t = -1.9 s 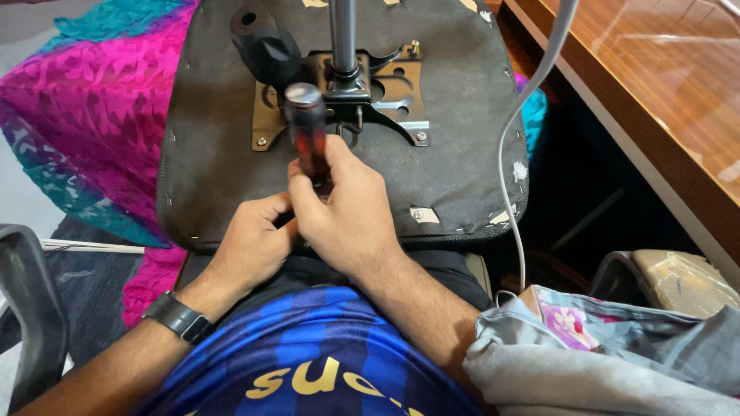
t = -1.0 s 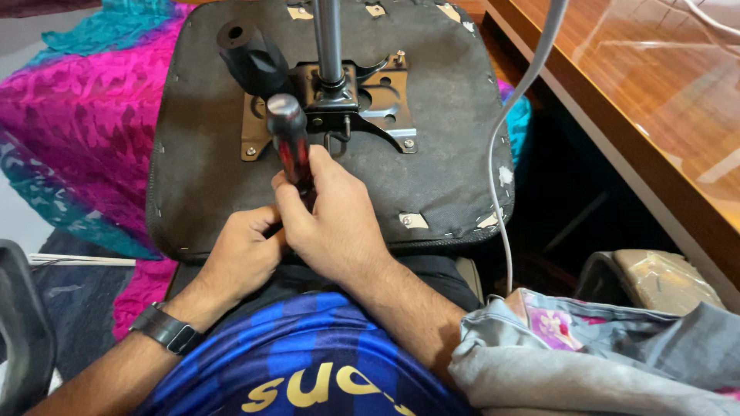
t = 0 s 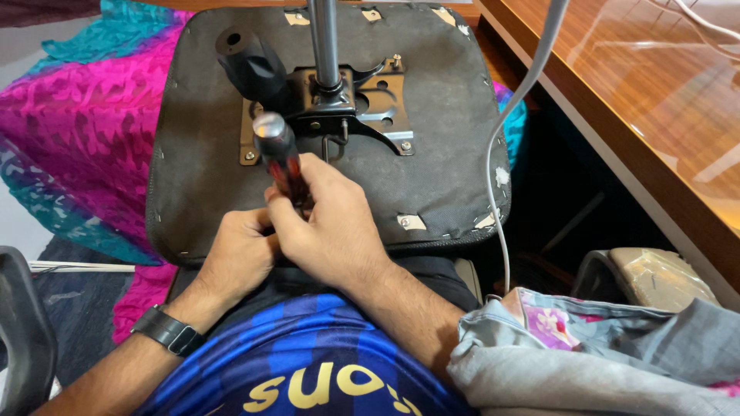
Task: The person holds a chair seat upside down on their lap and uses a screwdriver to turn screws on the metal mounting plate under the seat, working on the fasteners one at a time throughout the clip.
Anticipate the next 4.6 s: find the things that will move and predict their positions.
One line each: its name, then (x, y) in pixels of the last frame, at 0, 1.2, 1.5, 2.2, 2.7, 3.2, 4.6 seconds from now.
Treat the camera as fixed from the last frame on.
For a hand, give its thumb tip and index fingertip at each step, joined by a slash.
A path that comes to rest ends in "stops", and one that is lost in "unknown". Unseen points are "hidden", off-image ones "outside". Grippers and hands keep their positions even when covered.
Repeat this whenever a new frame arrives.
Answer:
red and black screwdriver: (286, 169) (280, 163) (282, 158) (277, 167) (275, 159) (278, 161) (265, 157)
left hand: (299, 230)/(302, 233) (295, 226)/(304, 214) (296, 228)/(311, 220) (300, 235)/(305, 215) (296, 233)/(308, 219) stops
right hand: (273, 193)/(284, 186) (272, 194)/(299, 181) (276, 192)/(279, 168) (269, 196)/(289, 177) (268, 190)/(279, 167) (270, 194)/(280, 167) (277, 189)/(278, 151)

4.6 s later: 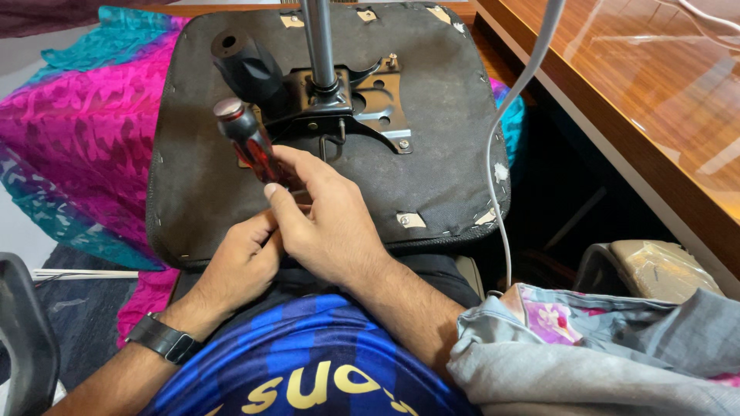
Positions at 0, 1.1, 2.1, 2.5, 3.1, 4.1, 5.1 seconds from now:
red and black screwdriver: (259, 156) (269, 177) (271, 174) (265, 162) (295, 186) (289, 169) (295, 168)
left hand: (291, 228)/(309, 216) (294, 241)/(297, 227) (294, 237)/(299, 226) (293, 234)/(308, 220) (304, 231)/(307, 220) (304, 232)/(303, 210) (301, 232)/(309, 221)
right hand: (271, 188)/(272, 149) (253, 202)/(277, 188) (258, 197)/(275, 187) (267, 196)/(266, 155) (271, 192)/(282, 184) (272, 190)/(284, 179) (273, 187)/(282, 176)

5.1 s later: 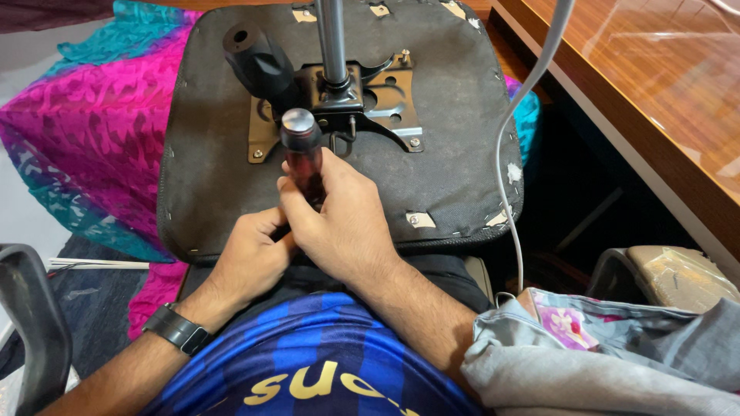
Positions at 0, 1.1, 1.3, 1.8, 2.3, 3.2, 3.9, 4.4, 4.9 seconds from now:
red and black screwdriver: (305, 165) (309, 181) (311, 174) (296, 156) (282, 156) (275, 151) (269, 163) (279, 165) (276, 160)
left hand: (309, 230)/(318, 219) (312, 232)/(318, 209) (308, 226)/(318, 216) (308, 226)/(314, 215) (306, 230)/(314, 222) (305, 228)/(308, 214) (302, 229)/(307, 219) (302, 226)/(303, 214) (307, 230)/(309, 211)
right hand: (283, 184)/(293, 173) (282, 185)/(289, 171) (283, 179)/(293, 167) (278, 189)/(288, 169) (280, 193)/(282, 160) (277, 188)/(287, 161) (272, 198)/(279, 173) (275, 196)/(288, 181) (271, 192)/(292, 171)

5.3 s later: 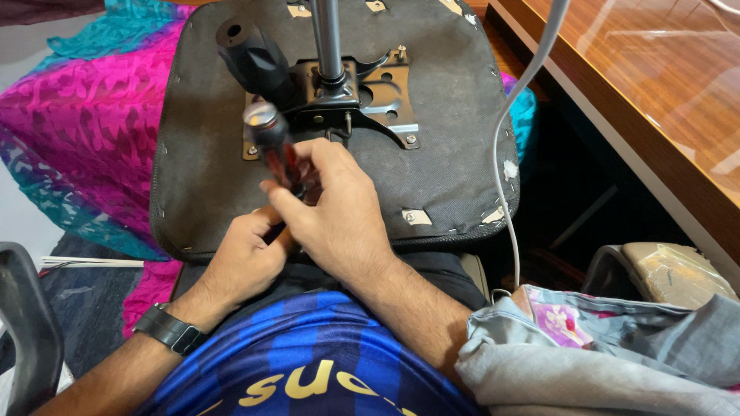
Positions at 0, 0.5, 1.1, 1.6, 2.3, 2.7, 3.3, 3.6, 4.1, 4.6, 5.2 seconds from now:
red and black screwdriver: (280, 159) (304, 175) (278, 148) (295, 171) (278, 164) (274, 147) (278, 151) (279, 150) (295, 149) (294, 153) (291, 160)
left hand: (301, 229)/(309, 222) (310, 228)/(310, 197) (301, 223)/(310, 220) (307, 227)/(310, 217) (303, 228)/(306, 212) (301, 227)/(314, 218) (299, 225)/(311, 220) (297, 223)/(307, 224) (303, 220)/(310, 206) (304, 225)/(312, 213) (306, 227)/(314, 218)
right hand: (268, 185)/(289, 163) (276, 183)/(285, 170) (271, 182)/(285, 164) (271, 185)/(285, 180) (265, 191)/(291, 175) (274, 185)/(280, 153) (279, 187)/(280, 149) (275, 185)/(297, 166) (280, 180)/(292, 169) (276, 180)/(294, 174) (273, 185)/(291, 181)

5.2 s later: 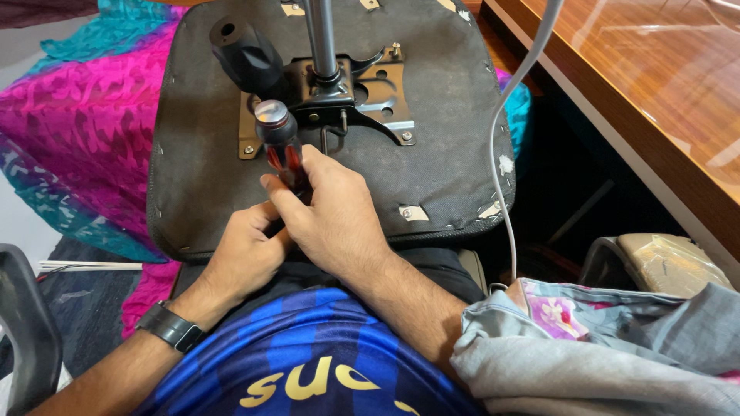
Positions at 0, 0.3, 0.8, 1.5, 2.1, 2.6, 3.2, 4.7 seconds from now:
red and black screwdriver: (286, 157) (286, 157) (287, 158) (289, 163) (285, 168) (289, 166) (280, 163) (281, 138)
left hand: (302, 224)/(310, 215) (305, 220)/(307, 204) (298, 223)/(311, 214) (300, 225)/(310, 213) (304, 220)/(305, 201) (297, 224)/(306, 212) (303, 222)/(305, 209) (296, 221)/(311, 205)
right hand: (268, 183)/(286, 179) (269, 181)/(288, 176) (270, 180)/(284, 170) (268, 180)/(281, 177) (263, 182)/(277, 180) (267, 179)/(279, 180) (262, 185)/(281, 183) (279, 175)/(294, 144)

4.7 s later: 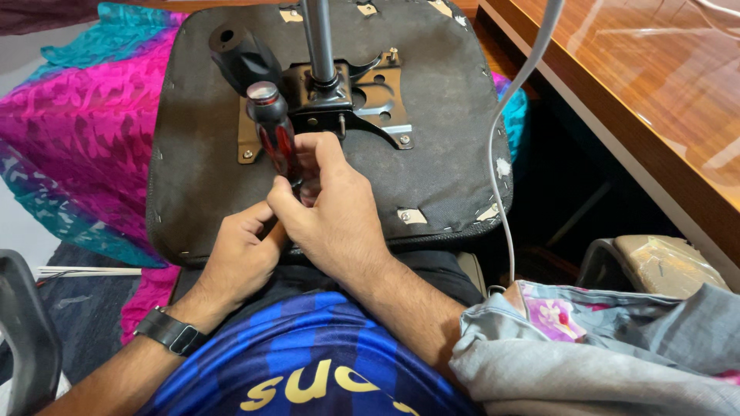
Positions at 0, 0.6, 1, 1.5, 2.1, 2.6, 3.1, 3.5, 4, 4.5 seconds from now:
red and black screwdriver: (279, 142) (273, 152) (281, 147) (274, 150) (282, 152) (290, 156) (279, 144) (269, 148) (292, 153) (280, 146)
right hand: (277, 178)/(291, 148) (265, 185)/(277, 160) (275, 182)/(283, 154) (269, 186)/(279, 157) (277, 187)/(285, 161) (273, 180)/(287, 155) (274, 182)/(285, 145) (272, 189)/(280, 155) (274, 181)/(291, 176) (275, 180)/(284, 165)

